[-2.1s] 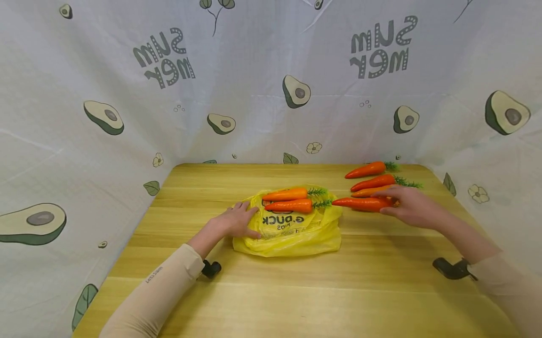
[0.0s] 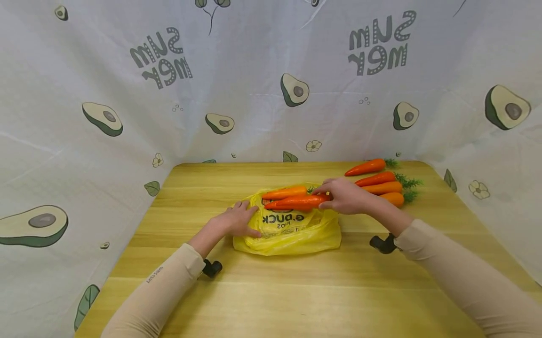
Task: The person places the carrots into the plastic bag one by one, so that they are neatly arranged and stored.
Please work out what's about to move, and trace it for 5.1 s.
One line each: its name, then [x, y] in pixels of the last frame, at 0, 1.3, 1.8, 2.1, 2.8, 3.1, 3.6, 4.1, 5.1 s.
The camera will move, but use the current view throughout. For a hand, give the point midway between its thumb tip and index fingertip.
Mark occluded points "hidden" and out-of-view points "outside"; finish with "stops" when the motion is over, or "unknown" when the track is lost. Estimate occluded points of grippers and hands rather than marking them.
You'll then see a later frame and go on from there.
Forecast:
red-orange toy carrot: [303, 202] [291, 212] stops
right hand: [326, 203] [310, 212] [309, 213] [310, 213] [310, 215] [310, 215] [322, 207] [351, 198] [385, 196]

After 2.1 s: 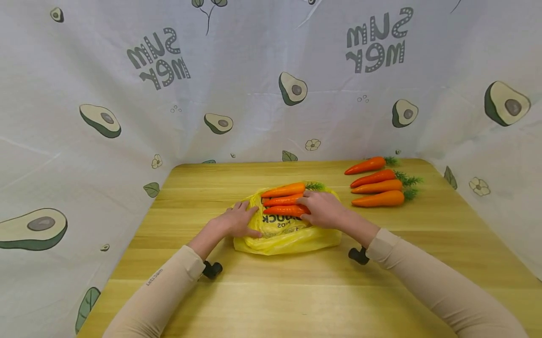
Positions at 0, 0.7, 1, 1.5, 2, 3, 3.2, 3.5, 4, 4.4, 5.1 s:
right hand: [309, 212] [309, 214] [309, 214] [321, 206] [350, 197] [384, 194] [387, 196] [392, 198] [401, 198] [404, 199] [405, 200]

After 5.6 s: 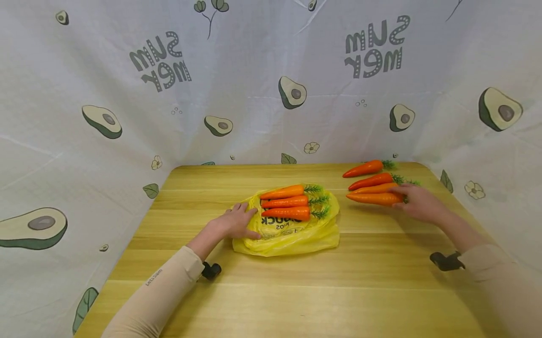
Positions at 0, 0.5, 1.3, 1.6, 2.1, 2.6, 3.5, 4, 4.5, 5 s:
orange toy carrot: [378, 198] [369, 194] [346, 197] [336, 198] [321, 202] [307, 209] [292, 218] [289, 222] stops
right hand: [403, 198] [393, 196] [369, 197] [360, 199] [345, 203] [330, 208] [313, 217] [308, 221] [309, 226] [314, 226]

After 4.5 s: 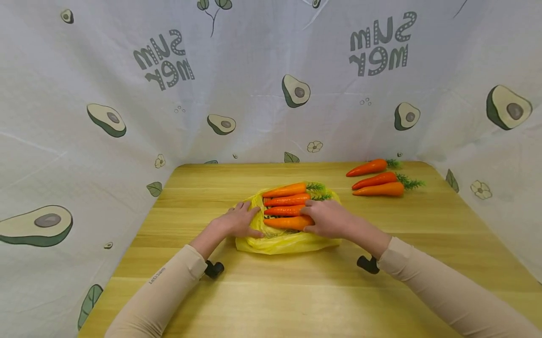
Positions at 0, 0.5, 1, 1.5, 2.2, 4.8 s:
right hand: [313, 225] [317, 226] [316, 226] [314, 223] [341, 201] [406, 190]

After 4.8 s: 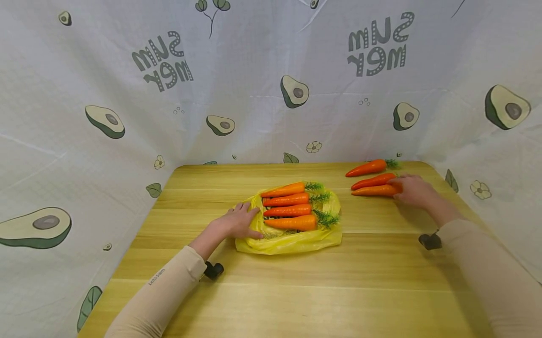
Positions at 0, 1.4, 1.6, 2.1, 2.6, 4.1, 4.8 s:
orange toy carrot: [379, 191] [375, 190] [372, 188] [356, 190] [337, 197] [292, 225] [292, 210]
right hand: [405, 190] [399, 190] [395, 189] [377, 192] [358, 201] [313, 224] [312, 211]

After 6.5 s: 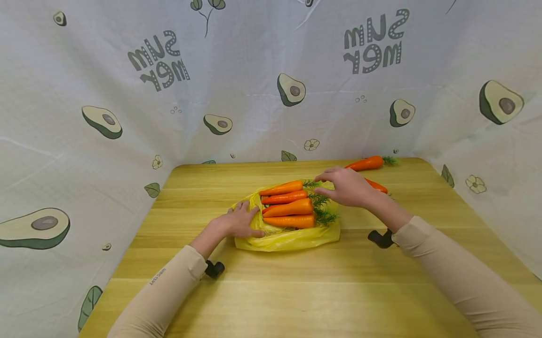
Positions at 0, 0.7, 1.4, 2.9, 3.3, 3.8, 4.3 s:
red-orange toy carrot: [377, 186] [377, 186] hidden [363, 184] [359, 179] [344, 175] [325, 176]
right hand: [325, 189] [361, 178] unknown

